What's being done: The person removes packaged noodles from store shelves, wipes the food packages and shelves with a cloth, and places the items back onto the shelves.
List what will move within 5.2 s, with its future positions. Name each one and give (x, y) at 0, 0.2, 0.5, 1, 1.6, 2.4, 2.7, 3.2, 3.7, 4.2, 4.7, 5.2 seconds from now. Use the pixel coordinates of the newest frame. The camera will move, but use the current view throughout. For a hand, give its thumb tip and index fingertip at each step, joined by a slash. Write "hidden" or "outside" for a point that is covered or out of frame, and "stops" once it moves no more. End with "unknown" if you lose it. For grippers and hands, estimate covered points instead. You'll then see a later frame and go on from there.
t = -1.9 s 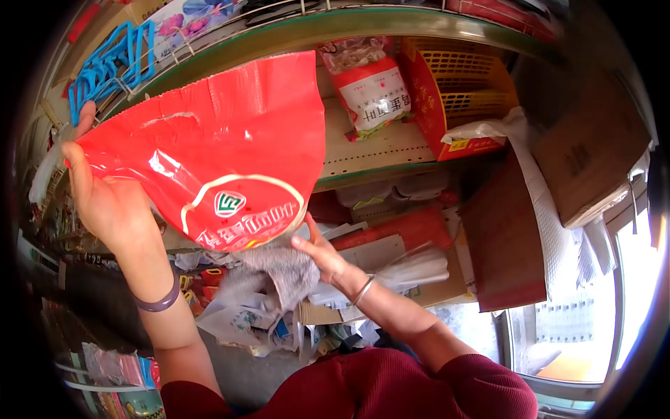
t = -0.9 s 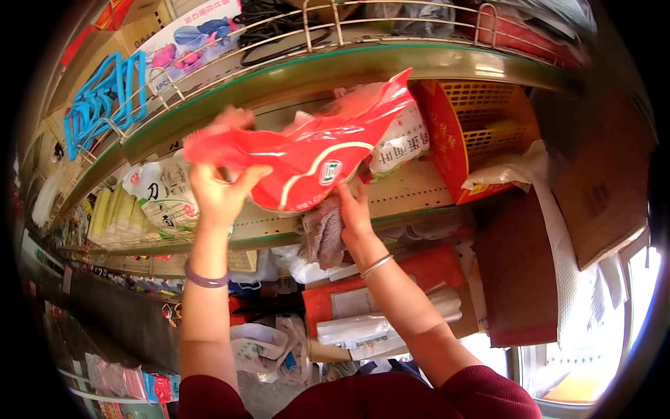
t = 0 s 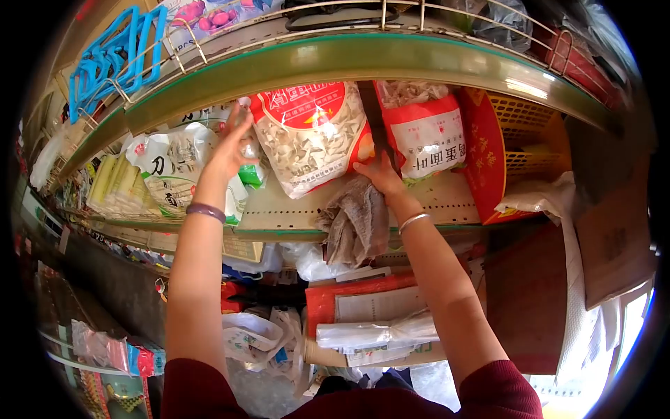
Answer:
large red noodle bag with clear window: (311, 131) (313, 131) (326, 123) stops
gray cleaning cloth: (354, 220) (355, 219) (350, 220) (434, 209) (425, 211) (418, 340) (399, 372) (376, 373) (466, 307) (394, 241) (405, 299) (476, 287)
small red and white noodle bag: (423, 128) (423, 128) (423, 128) (421, 124) (410, 104) (428, 131) stops
left hand: (253, 115)/(239, 107) (280, 132)/(251, 109) (291, 119)/(267, 91) (397, 175)/(376, 141) (395, 143)/(379, 113) (398, 335)/(409, 304) (398, 357)/(404, 343) outside (328, 384)/(334, 374) (304, 365)/(305, 360) (337, 262)/(340, 256) (451, 228)/(441, 229)
right hand: (355, 165)/(381, 147) (353, 163)/(372, 147) (351, 167)/(374, 157) (444, 157)/(473, 139) (435, 169)/(458, 146) (414, 381)/(422, 347) (395, 399)/(401, 381) (375, 383)/(369, 365) (465, 286)/(468, 268) (373, 225)/(382, 216) (407, 296)/(408, 282) (461, 289)/(460, 279)

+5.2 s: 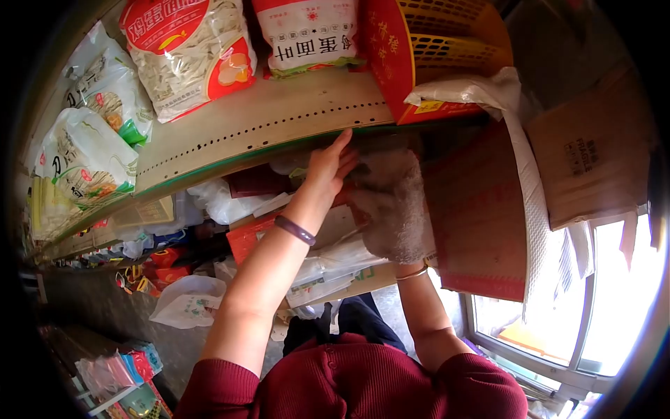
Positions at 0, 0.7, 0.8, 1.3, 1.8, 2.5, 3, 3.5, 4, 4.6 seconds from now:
gray cleaning cloth: (393, 204) (403, 172) (410, 169) (466, 147) (454, 159) (394, 164) (358, 165) (287, 183) (168, 212) (176, 218)
left hand: (349, 132)/(344, 136) (376, 140)/(371, 132) (376, 139)/(370, 130) (375, 140)/(368, 130) (375, 141)/(368, 130) (371, 140)/(369, 130) (298, 148)/(298, 143) (240, 165)/(245, 161) (196, 294)/(200, 285) (153, 207)/(164, 205)
right hand: (372, 209)/(367, 195) (387, 164)/(385, 151) (395, 159)/(395, 147) (456, 126)/(465, 127) (453, 140)/(460, 134) (369, 155)/(373, 142) (342, 165)/(344, 157) (269, 173)/(275, 170) (159, 206)/(162, 201) (166, 218)/(167, 211)

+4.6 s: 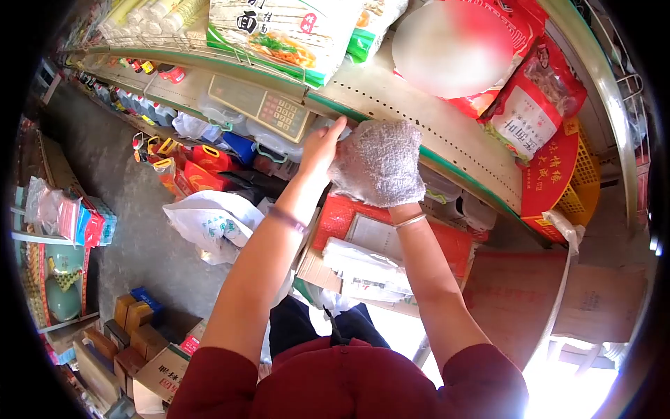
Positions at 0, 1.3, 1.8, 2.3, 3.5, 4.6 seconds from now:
gray cleaning cloth: (379, 162) (334, 135) (339, 135) (302, 119) (387, 107) (507, 187)
left hand: (340, 126)/(336, 131) (329, 113)/(344, 111) (317, 127)/(328, 123) (273, 133)/(290, 131) (345, 256)/(347, 248) (274, 269)/(279, 262)
right hand: (365, 153)/(373, 148) (315, 121)/(319, 119) (319, 124)/(325, 121) (288, 116)/(290, 106) (390, 119)/(396, 107) (506, 187)/(512, 185)

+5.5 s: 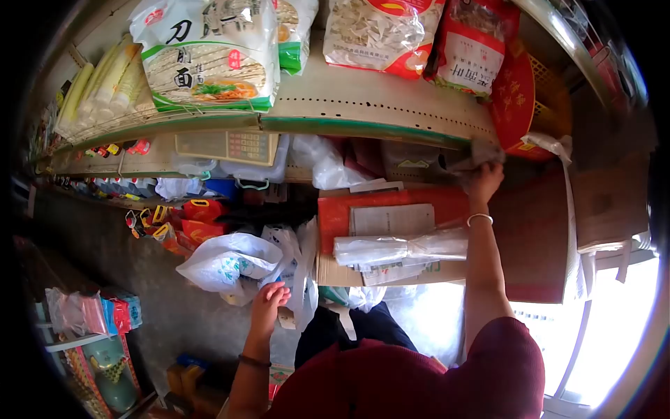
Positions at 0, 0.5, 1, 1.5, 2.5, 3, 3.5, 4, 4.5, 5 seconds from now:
gray cleaning cloth: (473, 159) (434, 196) (253, 142) (262, 185) (593, 64) (595, 75) (597, 85) outside (195, 330) (283, 338)
left hand: (278, 288)/(280, 283) (285, 131)/(286, 131) (255, 257)/(258, 253) (253, 287)/(255, 282) (310, 301)/(306, 291) unknown
right hand: (480, 167)/(482, 162) (445, 190)/(434, 181) (247, 145)/(248, 135) (269, 169)/(252, 154) (582, 84)/(592, 70) unknown

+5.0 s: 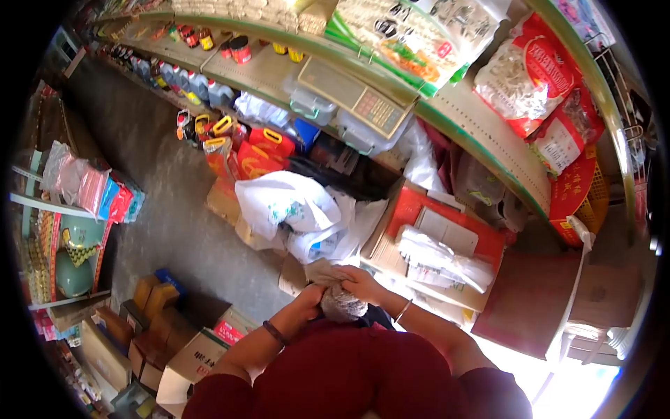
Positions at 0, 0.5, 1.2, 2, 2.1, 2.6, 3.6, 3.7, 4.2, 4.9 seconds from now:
gray cleaning cloth: (337, 293) (348, 311) (241, 301) (218, 181) (229, 174) (251, 152) (445, 17) (482, 45) (472, 163) (408, 21)
white and green noodle bag: (414, 37) (414, 37) (414, 37) (414, 37) (414, 37) (414, 37) (398, 7) (406, 14) (416, 21) (366, 10)
left hand: (331, 276)/(341, 275) (332, 313)/(336, 312) (218, 283)/(228, 283) (172, 188)/(189, 151) (184, 170)/(203, 134) (254, 74)/(281, 55) outside outside outside outside
right hand: (341, 283)/(333, 267) (373, 300)/(359, 293) (262, 308)/(258, 291) (276, 185)/(264, 161) (283, 184)/(286, 170) (240, 143)/(269, 130) outside (491, 33)/(499, 37) (497, 150)/(513, 151) (447, 16)/(450, 18)

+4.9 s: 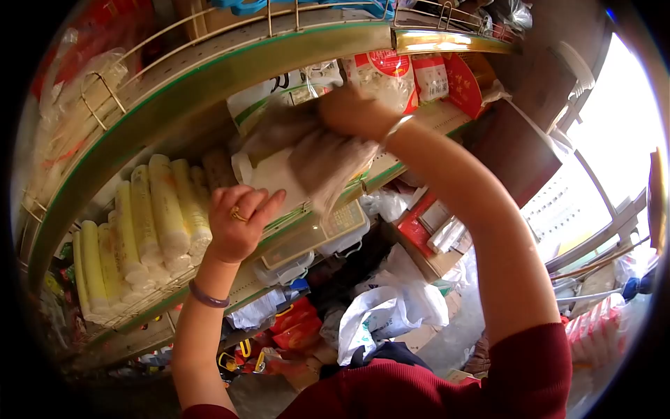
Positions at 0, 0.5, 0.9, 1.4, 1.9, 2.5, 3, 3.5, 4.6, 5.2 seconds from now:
gray cleaning cloth: (314, 152) (430, 215) (361, 246) (416, 189) (449, 217) (469, 269) (463, 257) (308, 156) (290, 189) (336, 118)
white and green noodle bag: (288, 183) (302, 149) (350, 144) (448, 124) (472, 190) (465, 210) stops
white and green noodle bag: (277, 96) (277, 96) (277, 96) (277, 96) (277, 96) (277, 96) (294, 118) (278, 126) (339, 144) (323, 194)
left hand: (267, 208)/(279, 191) (250, 146)/(231, 125) (324, 129)/(318, 121) (490, 121)/(495, 112) (486, 183)/(491, 180) (443, 229)/(452, 207) (241, 86)/(222, 90) (240, 95)/(238, 91) (246, 157)/(260, 162) (276, 257)/(291, 250)
right hand: (335, 117)/(336, 115) (436, 195)/(430, 189) (364, 217)/(368, 193) (435, 160)/(444, 151) (459, 200)/(459, 196) (485, 260)/(480, 253) (490, 238)/(477, 223) (318, 136)/(312, 107) (321, 182)/(309, 173) (351, 129)/(327, 107)

